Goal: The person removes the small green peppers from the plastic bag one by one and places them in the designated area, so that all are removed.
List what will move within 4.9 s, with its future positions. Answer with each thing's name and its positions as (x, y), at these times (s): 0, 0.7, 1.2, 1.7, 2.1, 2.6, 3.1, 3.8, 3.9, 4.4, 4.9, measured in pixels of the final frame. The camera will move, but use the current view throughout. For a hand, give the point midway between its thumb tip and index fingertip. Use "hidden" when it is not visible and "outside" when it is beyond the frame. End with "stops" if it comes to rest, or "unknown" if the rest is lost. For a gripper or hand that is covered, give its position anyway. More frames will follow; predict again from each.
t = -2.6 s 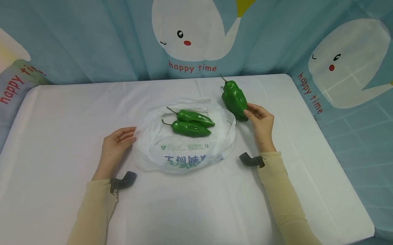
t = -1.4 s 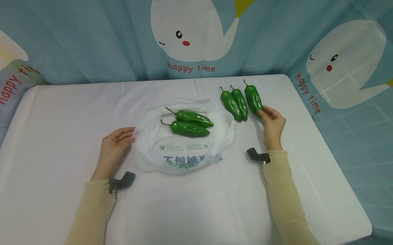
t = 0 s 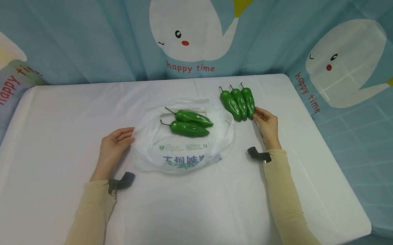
right hand: (252, 111) (255, 110) (257, 109) (255, 106) (248, 105) (231, 109) (213, 114) (199, 125) (199, 126) (198, 128) (195, 132)

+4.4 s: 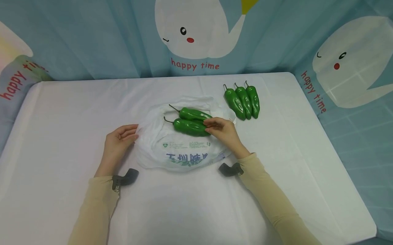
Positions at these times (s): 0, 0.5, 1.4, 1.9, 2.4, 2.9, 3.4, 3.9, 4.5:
small green pepper: (192, 127) (191, 128) (190, 129) (190, 127) (192, 122) (197, 115) (203, 111) (208, 107) (216, 102)
right hand: (201, 127) (199, 130) (197, 132) (198, 131) (201, 128) (207, 122) (212, 118) (217, 115) (225, 110)

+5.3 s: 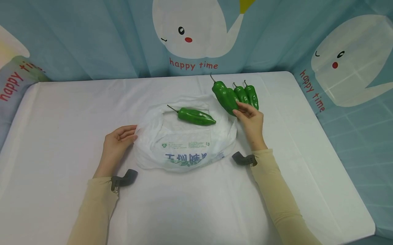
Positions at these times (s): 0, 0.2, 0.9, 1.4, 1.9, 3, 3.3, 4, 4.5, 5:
small green pepper: (225, 98) (228, 97) (236, 95) (247, 94) (258, 93) (263, 100) (263, 101) (260, 99) stops
right hand: (232, 106) (234, 106) (242, 103) (250, 101) (262, 101) (265, 107) (266, 108) (262, 107) (261, 107) (259, 108)

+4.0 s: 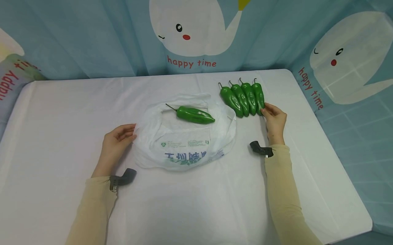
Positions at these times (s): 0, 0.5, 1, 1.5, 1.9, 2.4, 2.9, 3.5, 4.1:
right hand: (261, 105) (260, 105) (258, 106) (261, 104) (258, 101) (241, 101) (217, 108) (203, 112) (202, 115)

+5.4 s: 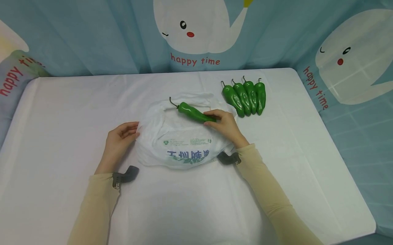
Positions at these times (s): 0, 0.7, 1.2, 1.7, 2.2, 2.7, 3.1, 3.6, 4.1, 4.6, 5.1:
small green pepper: (196, 114) (198, 110) (202, 107) (209, 102) (217, 98) (227, 93) (236, 89) (245, 87) (255, 86) (263, 87) (274, 92)
right hand: (201, 119) (205, 116) (209, 113) (217, 108) (225, 104) (233, 99) (242, 96) (252, 94) (261, 94) (268, 95) (276, 98)

